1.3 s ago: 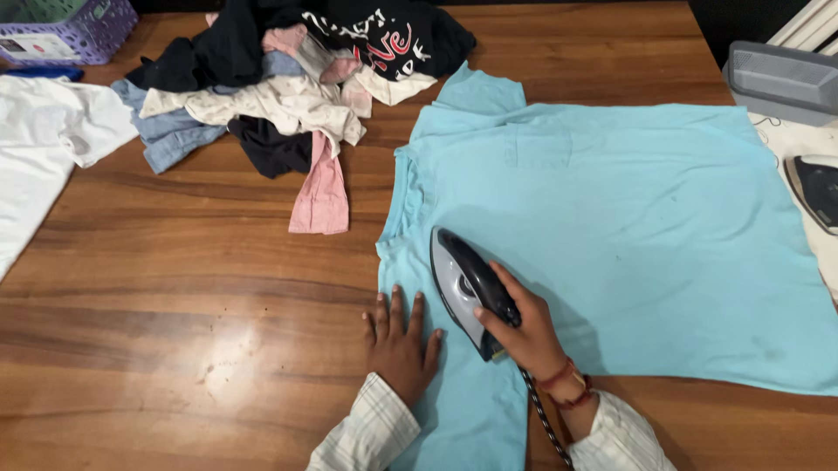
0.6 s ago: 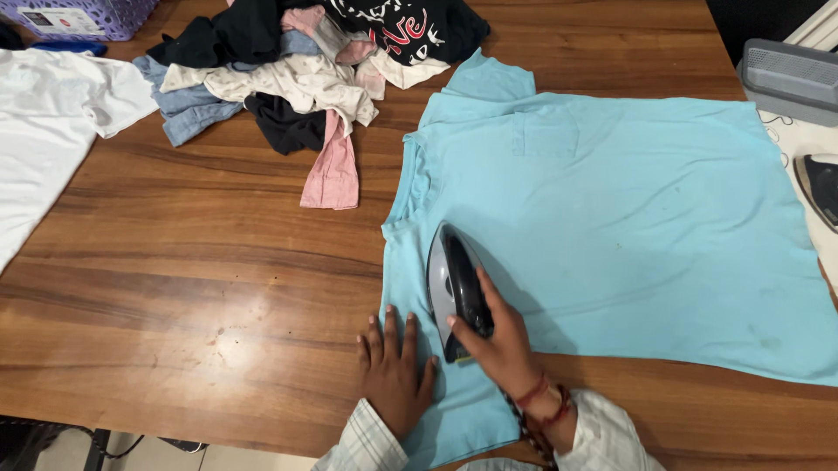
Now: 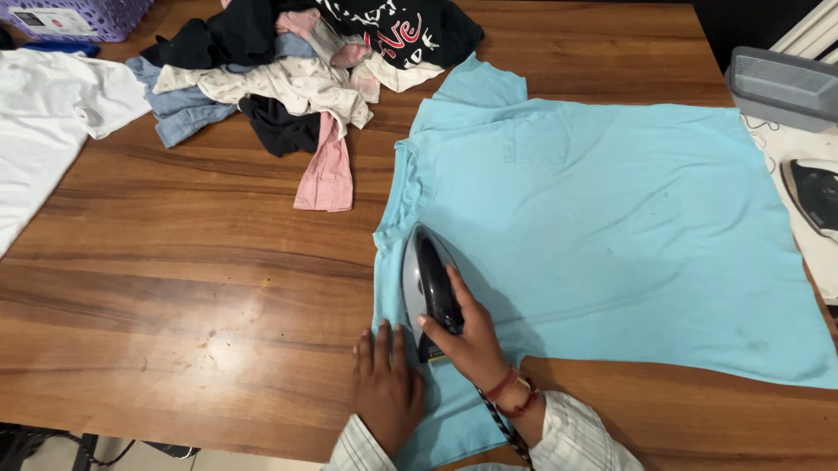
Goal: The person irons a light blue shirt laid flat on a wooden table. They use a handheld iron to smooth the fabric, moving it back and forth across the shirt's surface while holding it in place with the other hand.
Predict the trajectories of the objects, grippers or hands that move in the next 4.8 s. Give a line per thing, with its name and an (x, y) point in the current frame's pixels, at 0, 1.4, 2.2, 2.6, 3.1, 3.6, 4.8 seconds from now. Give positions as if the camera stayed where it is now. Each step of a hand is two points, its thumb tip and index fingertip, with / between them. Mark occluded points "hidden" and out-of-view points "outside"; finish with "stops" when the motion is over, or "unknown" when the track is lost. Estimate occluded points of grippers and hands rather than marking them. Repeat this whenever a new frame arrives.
black and grey iron with braided cord: (429, 290) (549, 296) (711, 308) (796, 332) (814, 327) (525, 284) (664, 237)
left hand: (413, 373)/(395, 328) (498, 328)/(480, 283) (502, 330)/(486, 285) (502, 328)/(485, 283) (481, 322)/(464, 282) (486, 334)/(464, 285) (563, 255)/(548, 213)
right hand: (420, 320)/(447, 264) (553, 322)/(576, 273) (723, 330)/(759, 302) (818, 353)/outside (835, 340)/outside (538, 314)/(558, 262) (659, 265)/(707, 230)

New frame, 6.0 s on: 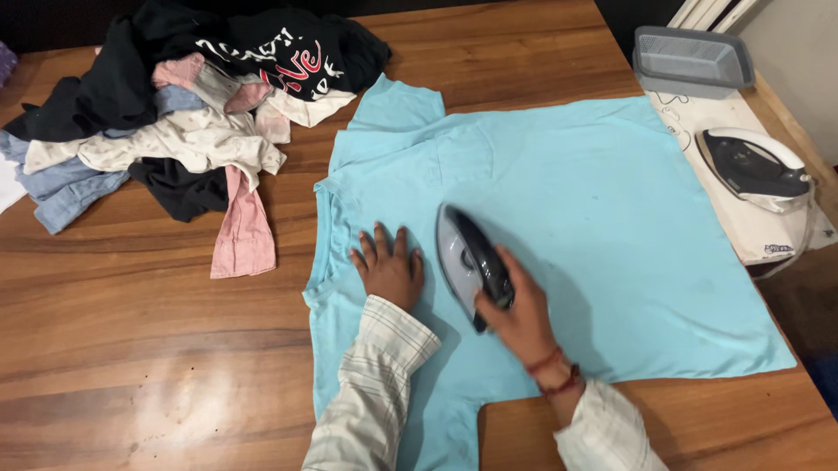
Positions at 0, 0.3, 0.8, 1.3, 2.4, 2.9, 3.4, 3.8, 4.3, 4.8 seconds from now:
black and grey iron with braided cord: (471, 263) (481, 241) (452, 251) (435, 246) (473, 247) (507, 250) (524, 246) (543, 245) (544, 242) (532, 243)
left hand: (416, 252)/(400, 227) (419, 250)/(398, 224) (381, 244)/(367, 233) (368, 247)/(360, 232) (430, 256)/(418, 230) stops
right hand: (478, 289)/(501, 243) (484, 262)/(514, 219) (461, 266)/(475, 227) (443, 257)/(460, 220) (480, 261)/(502, 222) (511, 262)/(529, 224) (534, 258)/(550, 222) (553, 251)/(572, 219) (549, 257)/(575, 220) (537, 275)/(558, 222)

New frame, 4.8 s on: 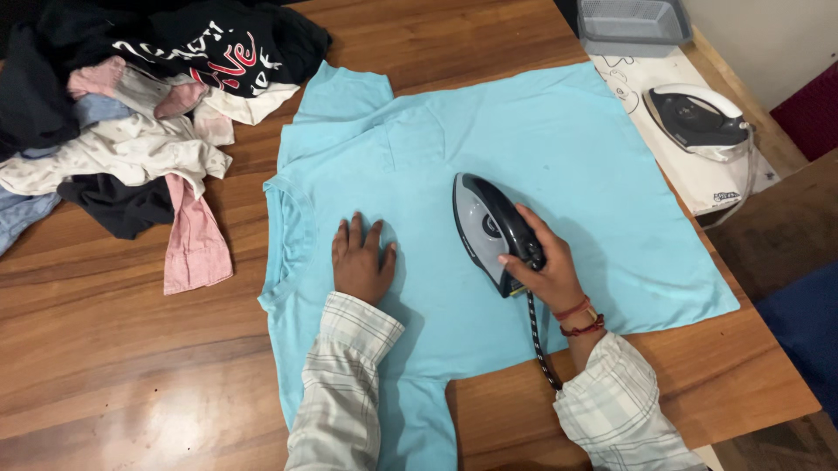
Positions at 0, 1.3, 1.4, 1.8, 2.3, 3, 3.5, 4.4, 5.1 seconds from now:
black and grey iron with braided cord: (494, 230) (547, 200) (551, 199) (559, 218) (609, 203) (511, 269) (458, 268) (681, 291) (440, 310)
left hand: (391, 249)/(378, 224) (423, 258)/(401, 227) (423, 260)/(402, 229) (421, 260)/(400, 228) (419, 260)/(399, 228) (400, 256)/(381, 229) (400, 257)/(379, 233) (385, 268)/(364, 244) (369, 291)/(346, 267)
right hand: (501, 261)/(517, 206) (546, 226)/(576, 189) (555, 225)/(589, 190) (564, 234)/(588, 194) (616, 220)/(648, 192) (513, 276)/(535, 231) (470, 272)/(487, 223) (682, 304)/(729, 276) (449, 290)/(459, 240)

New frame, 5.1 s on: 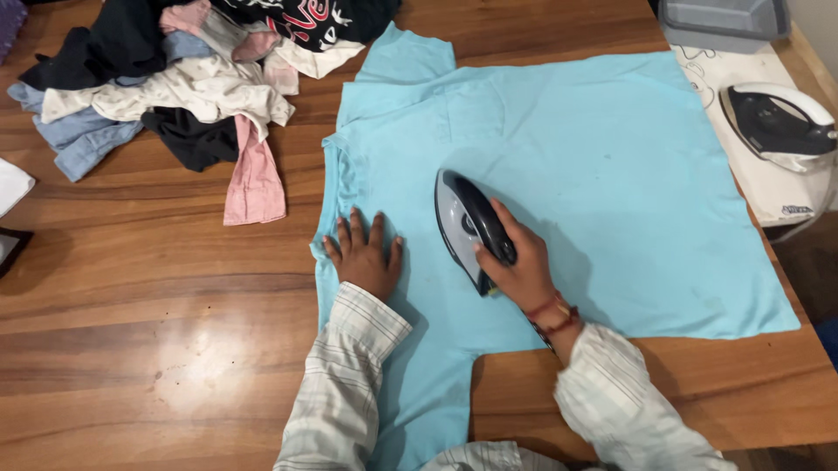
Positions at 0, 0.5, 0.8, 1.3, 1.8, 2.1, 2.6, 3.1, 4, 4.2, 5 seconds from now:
black and grey iron with braided cord: (471, 228) (433, 198) (432, 199) (447, 218) (447, 218) (447, 218) (426, 204) (416, 193) (404, 157) (405, 174) (395, 173)
light blue T-shirt: (516, 209) (516, 209) (516, 209) (512, 204) (524, 232) (527, 236) (526, 239) (525, 243) (534, 238) stops
left hand: (397, 240)/(377, 214) (397, 243)/(376, 217) (396, 241)/(375, 214) (403, 251)/(375, 220) (415, 295)/(387, 257) (429, 297)/(401, 257) (451, 317)/(426, 272) (418, 263)/(411, 250) (403, 136)/(393, 108) (398, 177)/(401, 151) (388, 199)/(378, 172)
right hand: (476, 245)/(494, 195) (446, 224)/(467, 178) (436, 222)/(463, 170) (564, 250)/(592, 211) (603, 310)/(630, 277) (497, 327)/(525, 251) (437, 237)/(458, 174) (429, 223)/(446, 164) (428, 233)/(443, 173) (425, 233)/(441, 173) (410, 201)/(422, 146)

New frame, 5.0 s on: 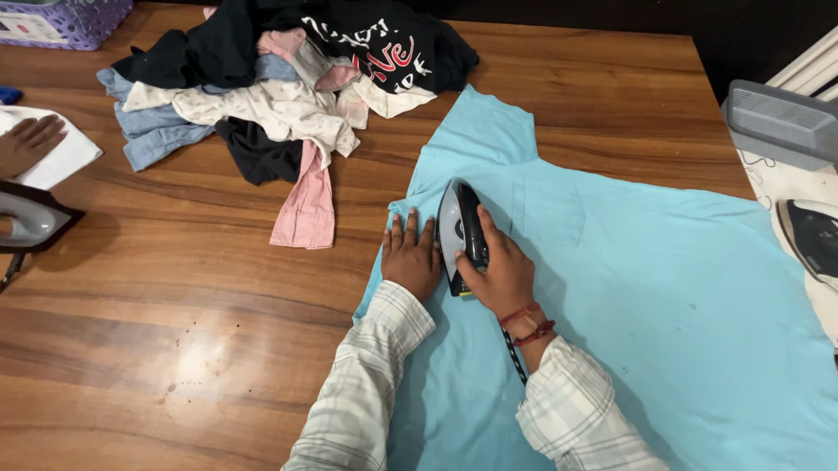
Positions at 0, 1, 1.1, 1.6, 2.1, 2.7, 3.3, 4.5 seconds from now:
black and grey iron with braided cord: (462, 235) (454, 223) (455, 215) (481, 230) (503, 232) (566, 219) (545, 219) (591, 262)
right hand: (459, 255)/(482, 206) (456, 243)/(475, 194) (452, 232)/(474, 184) (466, 251)/(504, 204) (491, 254)/(528, 208) (557, 238)/(599, 194) (539, 239)/(572, 190) (601, 283)/(635, 238)

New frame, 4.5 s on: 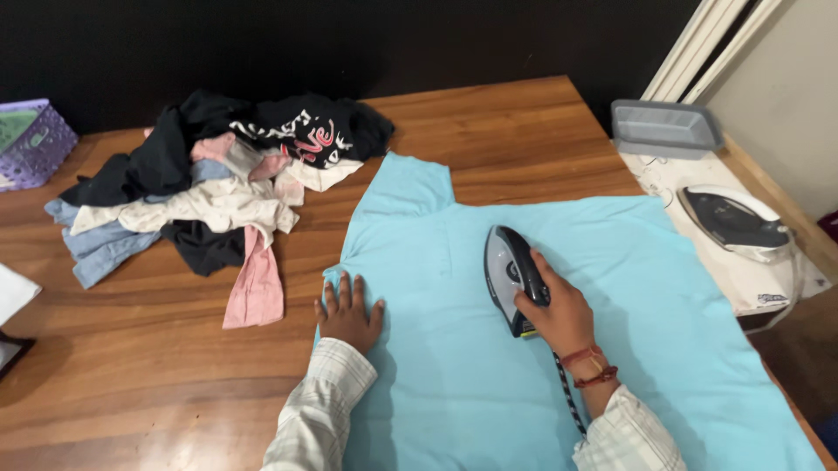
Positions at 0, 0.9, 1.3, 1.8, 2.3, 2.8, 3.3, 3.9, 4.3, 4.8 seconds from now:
black and grey iron with braided cord: (515, 279) (566, 283) (544, 268) (544, 268) (544, 268) (544, 268) (508, 299) (542, 301) (586, 284) (585, 285)
light blue T-shirt: (522, 349) (522, 349) (522, 349) (507, 343) (500, 319) (491, 305) (498, 312) stops
left hand: (380, 302)/(356, 275) (389, 307)/(364, 282) (494, 288)/(476, 255) (471, 231)/(459, 207) (448, 206)/(437, 187) (482, 317)/(464, 281) (486, 429)/(465, 372) (480, 422)/(463, 370) (507, 314)/(486, 285) (504, 315)/(487, 282)
right hand: (518, 294)/(535, 249) (566, 298)/(598, 250) (568, 309)/(586, 262) (574, 222)/(595, 198) (558, 199)/(576, 176) (553, 244)/(573, 212) (511, 311)/(529, 266) (547, 310)/(563, 270) (587, 290)/(616, 258) (586, 291)/(616, 259)

